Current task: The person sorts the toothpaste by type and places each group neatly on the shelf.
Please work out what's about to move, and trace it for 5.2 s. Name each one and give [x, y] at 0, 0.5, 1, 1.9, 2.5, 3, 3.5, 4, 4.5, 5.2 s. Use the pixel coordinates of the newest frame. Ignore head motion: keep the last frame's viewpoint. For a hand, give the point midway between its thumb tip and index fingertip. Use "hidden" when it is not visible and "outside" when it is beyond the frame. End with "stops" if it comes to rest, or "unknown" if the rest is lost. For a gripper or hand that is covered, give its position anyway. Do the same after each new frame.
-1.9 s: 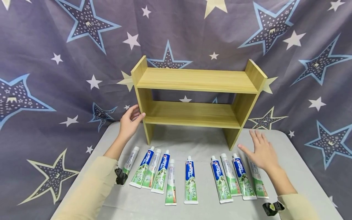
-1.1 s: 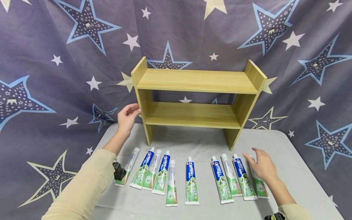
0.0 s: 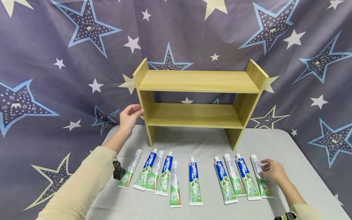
white and green toothpaste tube: [261, 176] [260, 176] [259, 176] [257, 175] [257, 171] [248, 167] [241, 159] [242, 149] [247, 136] [253, 113]
right hand: [257, 167] [256, 170] [255, 172] [251, 172] [252, 169] [243, 163] [234, 155] [237, 145] [244, 131] [248, 109]

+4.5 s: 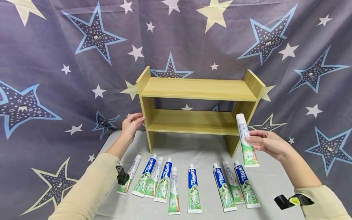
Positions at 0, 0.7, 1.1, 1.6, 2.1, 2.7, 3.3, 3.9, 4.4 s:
white and green toothpaste tube: [246, 141] [251, 118] [248, 105] [243, 89] [238, 82] [231, 86] stops
right hand: [243, 137] [247, 115] [243, 103] [237, 88] [233, 82] [228, 86] [230, 85] [232, 85] [239, 96]

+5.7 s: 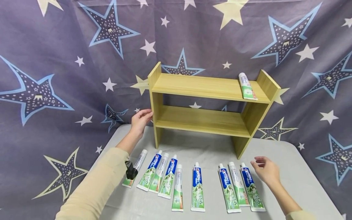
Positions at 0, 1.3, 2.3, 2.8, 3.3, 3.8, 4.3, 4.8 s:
blue and green Crest toothpaste tube: [252, 188] [252, 188] [251, 188] [250, 187] [249, 185] [247, 176] [246, 169] [244, 160]
right hand: [249, 160] [247, 181] [245, 183] [243, 183] [243, 181] [240, 172] [239, 163] [238, 154]

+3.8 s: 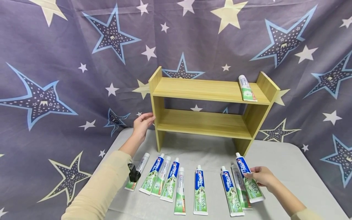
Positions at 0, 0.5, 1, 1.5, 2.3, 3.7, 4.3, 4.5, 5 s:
blue and green Crest toothpaste tube: [249, 178] [247, 170] [245, 161] [240, 152] [234, 135] [234, 123] stops
right hand: [242, 174] [241, 165] [239, 156] [235, 148] [229, 132] [232, 122] [231, 120] [232, 120] [235, 131]

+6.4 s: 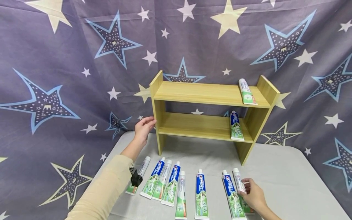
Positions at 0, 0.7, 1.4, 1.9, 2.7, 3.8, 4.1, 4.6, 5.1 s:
white and green toothpaste tube: [243, 191] [241, 191] [244, 188] [245, 183] [240, 171] [234, 155] [233, 151] [235, 143] [236, 129]
right hand: [237, 186] [235, 188] [238, 185] [240, 180] [234, 167] [227, 151] [227, 146] [229, 137] [230, 123]

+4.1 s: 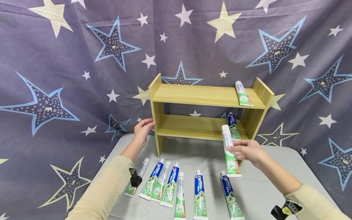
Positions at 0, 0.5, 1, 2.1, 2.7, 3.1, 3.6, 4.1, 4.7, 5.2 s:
white and green toothpaste tube: [230, 151] [232, 142] [233, 129] [230, 93] [226, 89] stops
right hand: [224, 146] [226, 137] [227, 124] [225, 91] [225, 87] [225, 90] [226, 88] [234, 96] [227, 141] [220, 172]

